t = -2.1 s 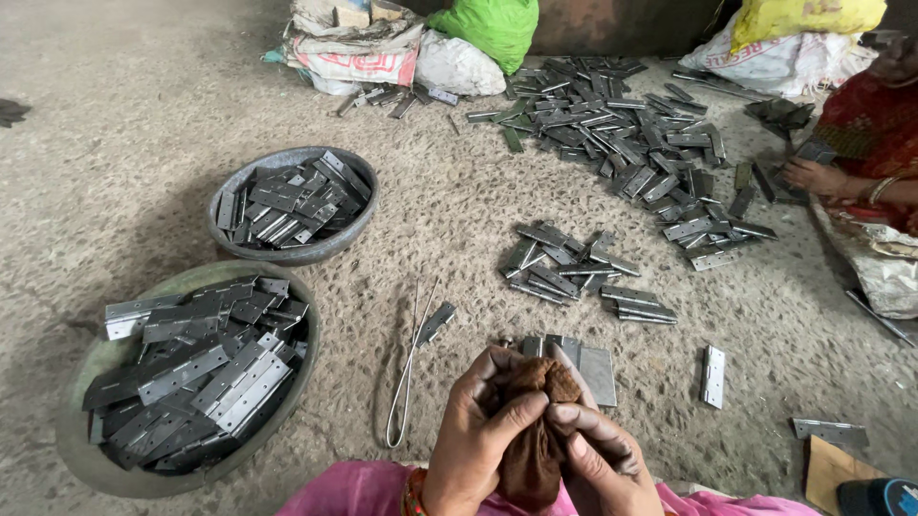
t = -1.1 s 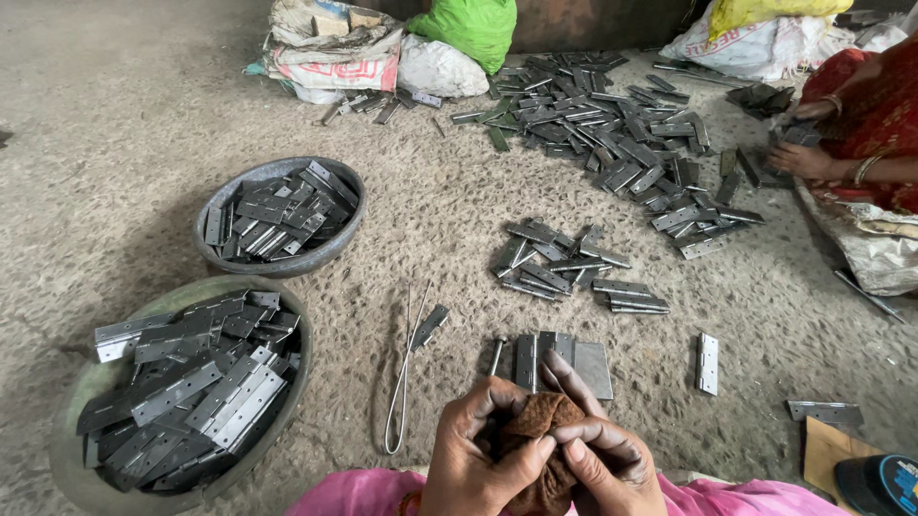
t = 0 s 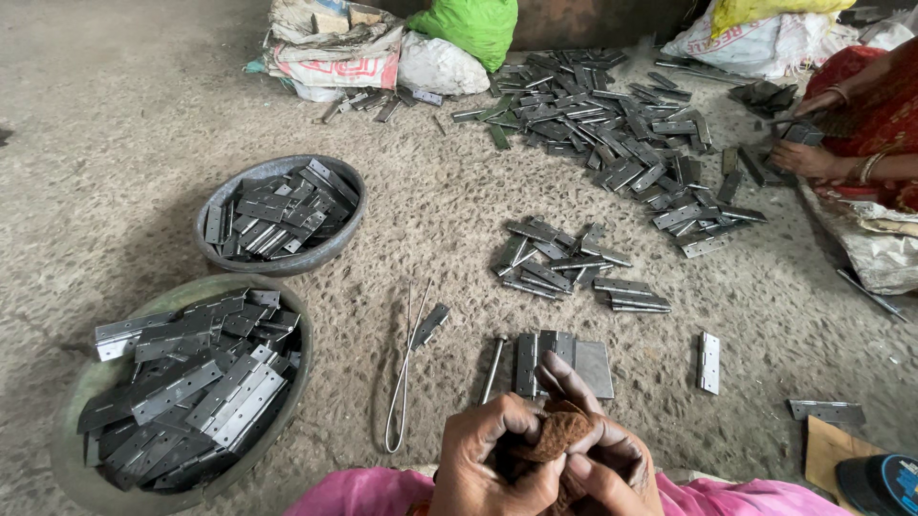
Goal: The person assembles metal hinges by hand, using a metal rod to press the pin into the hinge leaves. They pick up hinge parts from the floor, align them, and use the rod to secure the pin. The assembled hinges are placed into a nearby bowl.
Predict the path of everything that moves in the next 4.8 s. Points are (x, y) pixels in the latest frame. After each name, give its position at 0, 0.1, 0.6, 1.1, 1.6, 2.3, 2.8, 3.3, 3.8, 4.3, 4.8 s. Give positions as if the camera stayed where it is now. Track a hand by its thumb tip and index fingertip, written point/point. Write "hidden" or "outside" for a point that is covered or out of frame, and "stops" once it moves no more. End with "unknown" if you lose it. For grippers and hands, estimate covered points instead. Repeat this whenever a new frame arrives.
brown cloth rag: (552, 450) (553, 451) (550, 449) (555, 452) (556, 457) (541, 442) (540, 438) (541, 440) (524, 428) (491, 360) (470, 363)
left hand: (557, 446)/(534, 442) (558, 450)/(534, 444) (557, 446)/(535, 443) (557, 447)/(532, 445) (559, 461)/(536, 454) (540, 443)/(516, 443) (542, 440)/(518, 440) (543, 438)/(516, 440) (526, 404)/(516, 400) (499, 352)/(494, 333) (465, 346)/(472, 342)
right hand: (584, 457)/(572, 459) (588, 459)/(574, 459) (583, 457)/(569, 454) (612, 455)/(579, 460) (598, 460)/(581, 466) (572, 451)/(561, 450) (569, 446)/(557, 444) (576, 442)/(565, 444) (553, 430)/(541, 404) (499, 390)/(495, 348) (472, 401)/(463, 357)

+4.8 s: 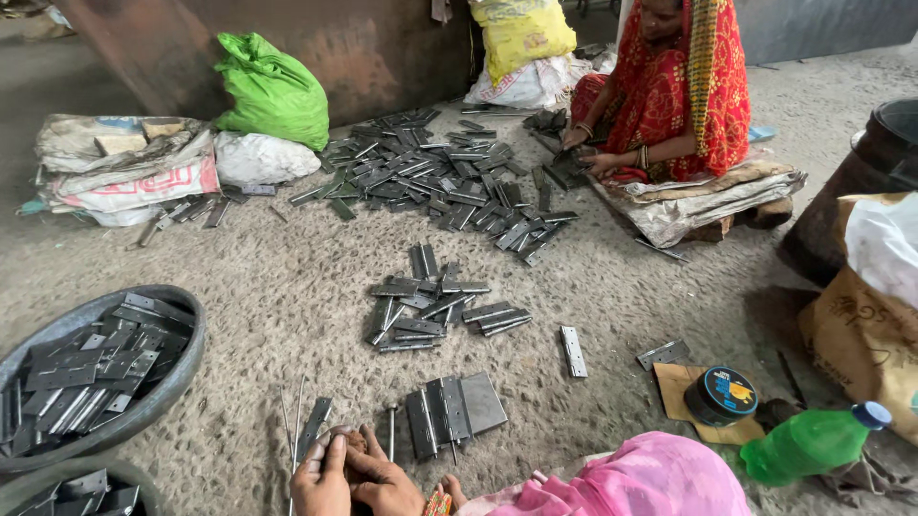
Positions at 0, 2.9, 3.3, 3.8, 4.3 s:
brown cloth rag: (349, 451) (390, 508) (474, 461) (701, 363) (738, 392)
left hand: (340, 436)/(347, 429) (349, 450)/(358, 451) (442, 411)/(451, 398) (537, 420)/(540, 413) (496, 454)/(501, 449)
right hand: (358, 492)/(338, 450) outside (499, 506)/(503, 428) (737, 380)/(737, 358) (743, 395)/(773, 386)

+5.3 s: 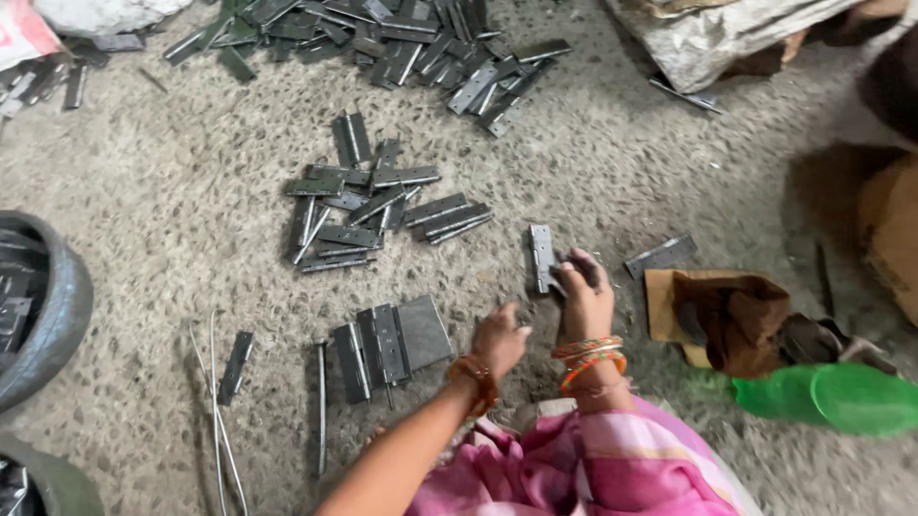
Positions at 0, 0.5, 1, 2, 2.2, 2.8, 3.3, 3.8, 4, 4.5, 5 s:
shiny metal hinge: (542, 258) (545, 244) (444, 285) (437, 340) (416, 354) (399, 355) (387, 353) stops
dark metal hinge: hidden (356, 358) (356, 358) (356, 358) (356, 358) (356, 358) (351, 357) (401, 215) (407, 234) stops
grey metal hinge: hidden hidden hidden hidden hidden hidden hidden (276, 321) (332, 353) (429, 345) (408, 350)
left hand: (530, 326)/(518, 307) (547, 271)/(533, 242) (446, 305)/(442, 304) (432, 341)/(414, 331) (416, 360)/(412, 349) (410, 366)/(400, 353) (371, 381)/(335, 367) (308, 346)/(301, 341) (352, 373)/(335, 362) (441, 385)/(415, 375) (401, 357)/(402, 354)
right hand: (566, 266)/(573, 250) (571, 247)/(575, 230) (518, 274)/(521, 256) (462, 330)/(453, 319) (443, 343)/(435, 325) (452, 351)/(443, 327) (445, 369)/(436, 340) (447, 363)/(440, 339) (447, 362)/(438, 340) (430, 342)/(434, 343) (436, 335)/(436, 323)

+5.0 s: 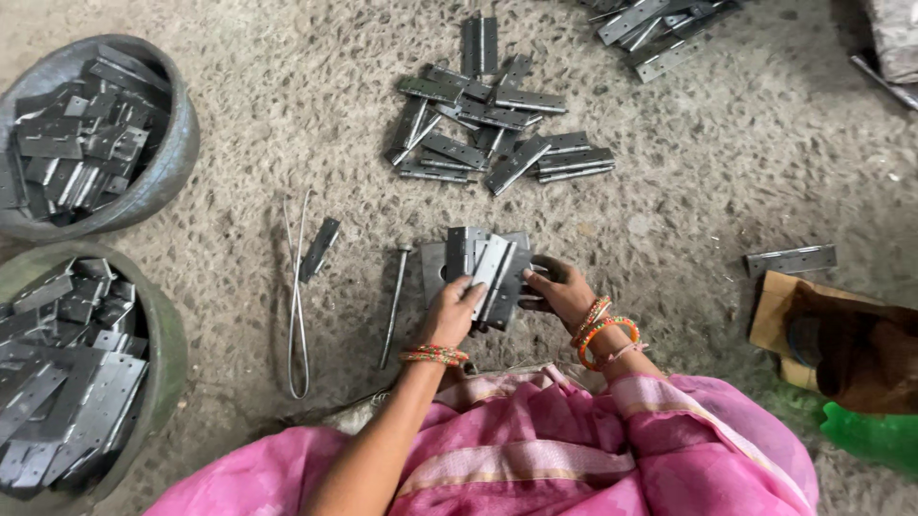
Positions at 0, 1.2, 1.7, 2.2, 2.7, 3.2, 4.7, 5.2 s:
dark metal hinge: (790, 261) (786, 256) (798, 251) (763, 211) hidden hidden (533, 266) (433, 252)
left hand: (483, 285)/(481, 282) (424, 269)/(416, 259) (434, 272)/(424, 262) (467, 269)/(454, 245) (471, 261)/(474, 263) (419, 250)/(401, 237) (511, 283)/(508, 276) (419, 260)/(419, 253)
right hand: (527, 273)/(525, 261) (738, 281)/(763, 246) (755, 260)/(783, 246) (769, 182)/(769, 163) (542, 213)/(538, 204) (533, 257)/(530, 246) (565, 254)/(549, 258) (494, 291)/(542, 262)

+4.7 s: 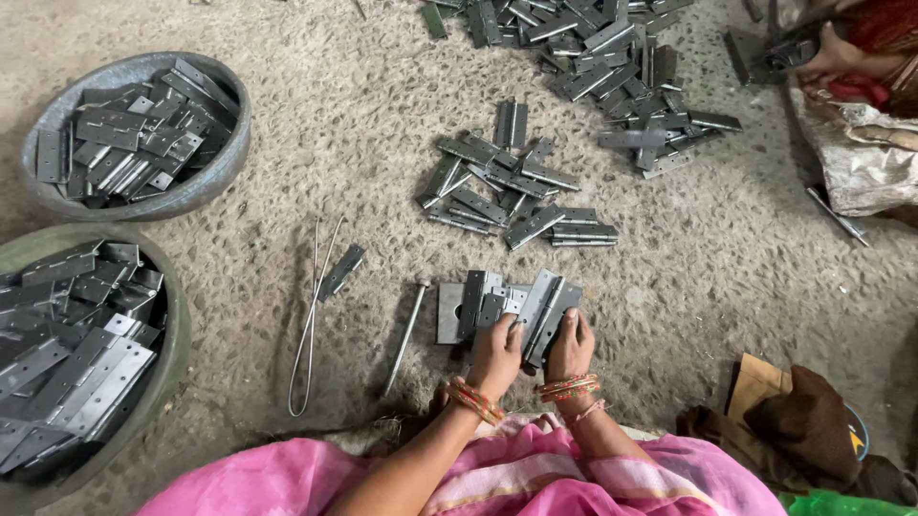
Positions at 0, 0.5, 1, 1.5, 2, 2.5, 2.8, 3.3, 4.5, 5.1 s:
metal rod with head: (404, 338) (404, 338) (404, 338) (404, 338) (404, 338) (404, 338) (404, 338) (404, 338) (404, 338) (411, 319)
dark metal hinge: (546, 315) (459, 288) (451, 308) hidden hidden hidden hidden hidden hidden hidden
stack of metal hinges: (492, 302) (492, 302) (489, 316) (503, 314) (511, 317) (543, 323) (547, 326) (545, 324) (515, 305) (515, 301)
left hand: (521, 329)/(519, 323) (441, 295)/(439, 290) (435, 310)/(433, 312) (490, 333)/(476, 316) (500, 328)/(479, 304) (532, 339)/(514, 300) (542, 344)/(521, 302) (531, 333)/(507, 301) (491, 313)/(496, 275) (401, 338)/(400, 340)
right hand: (572, 310)/(556, 313) (501, 336)/(546, 317) (484, 341)/(529, 306) (537, 302)/(545, 300) (532, 296)/(543, 308) (538, 317)/(550, 317) (544, 322)/(549, 330) (540, 318)/(548, 320) (496, 318)/(507, 287) (499, 311)/(509, 293)

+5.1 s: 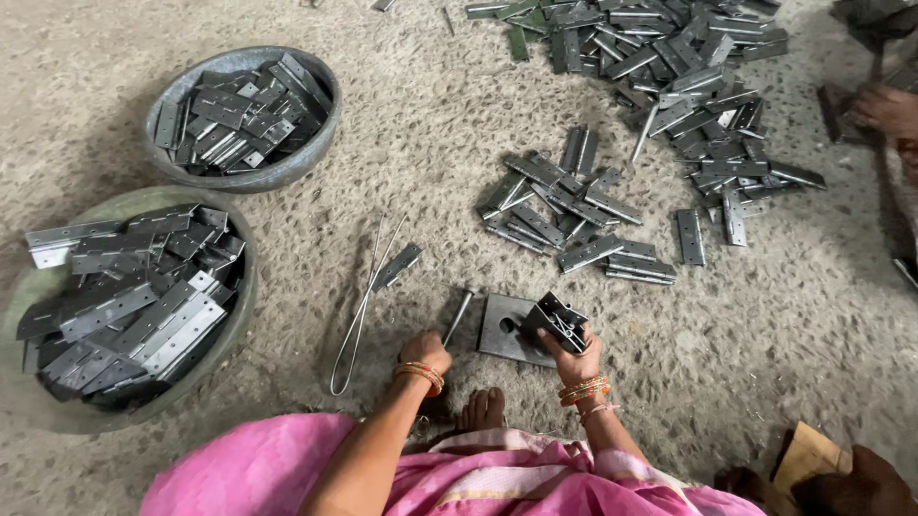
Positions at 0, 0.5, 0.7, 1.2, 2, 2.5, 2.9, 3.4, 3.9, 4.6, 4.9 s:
metal rod with head: (455, 324) (480, 132) (417, 408) (572, 263) (540, 259) (539, 319) (544, 157) (535, 317) (557, 300) (559, 284) (508, 309)
left hand: (439, 341)/(437, 342) (477, 249)/(476, 230) (496, 332)/(500, 300) (527, 300)/(527, 287) (509, 301)/(507, 291) (518, 345)/(511, 331) (497, 286)/(497, 278) (508, 345)/(495, 346) (530, 340)/(524, 326) (526, 329)/(516, 321) (490, 334)/(477, 338)

